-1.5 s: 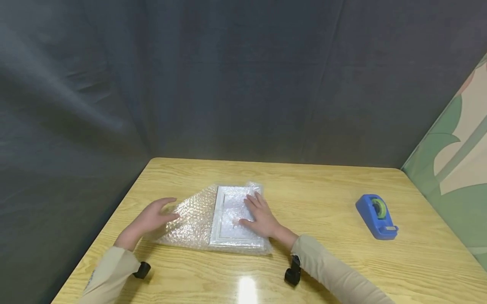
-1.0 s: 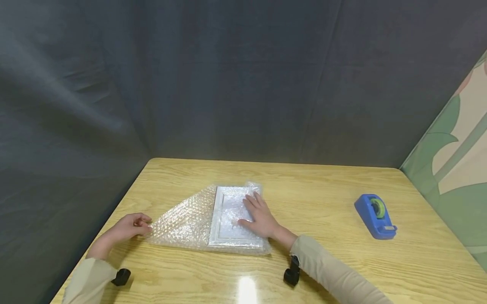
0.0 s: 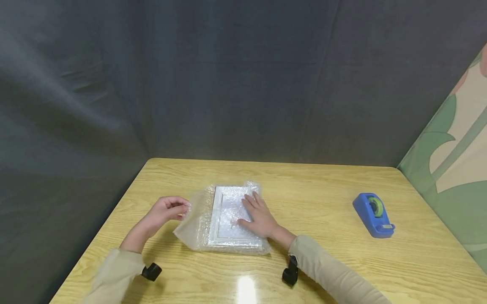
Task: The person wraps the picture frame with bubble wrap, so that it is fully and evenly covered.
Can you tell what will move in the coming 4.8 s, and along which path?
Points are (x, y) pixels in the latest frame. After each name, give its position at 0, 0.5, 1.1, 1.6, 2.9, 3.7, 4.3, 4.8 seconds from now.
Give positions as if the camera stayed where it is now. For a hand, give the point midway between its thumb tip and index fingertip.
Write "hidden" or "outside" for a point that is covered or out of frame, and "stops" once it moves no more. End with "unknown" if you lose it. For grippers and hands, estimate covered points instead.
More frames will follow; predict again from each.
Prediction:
clear bubble wrap sheet: (225, 219) (234, 219) stops
left hand: (195, 208) (234, 221) (247, 233) (226, 209) (223, 205) (231, 210) (239, 212) (242, 212)

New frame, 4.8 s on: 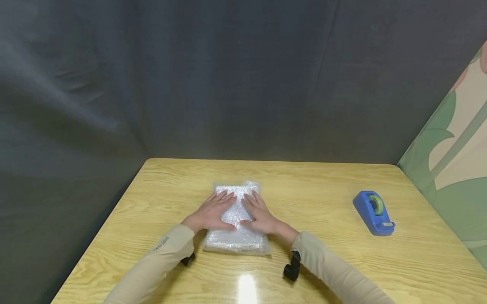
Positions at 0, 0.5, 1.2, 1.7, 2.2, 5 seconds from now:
right hand: (246, 210) (246, 210) (290, 202) (360, 199) (390, 216) unknown

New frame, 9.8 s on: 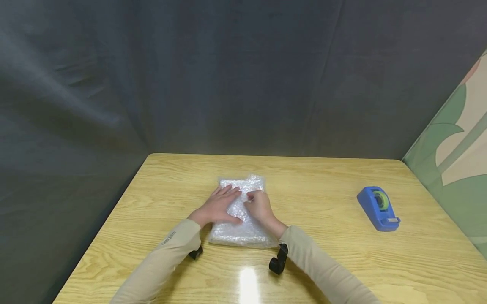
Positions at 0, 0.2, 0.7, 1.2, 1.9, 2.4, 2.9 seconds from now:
right hand: (252, 202) (253, 203) (251, 200) (248, 202) (250, 202) (267, 209) (268, 211)

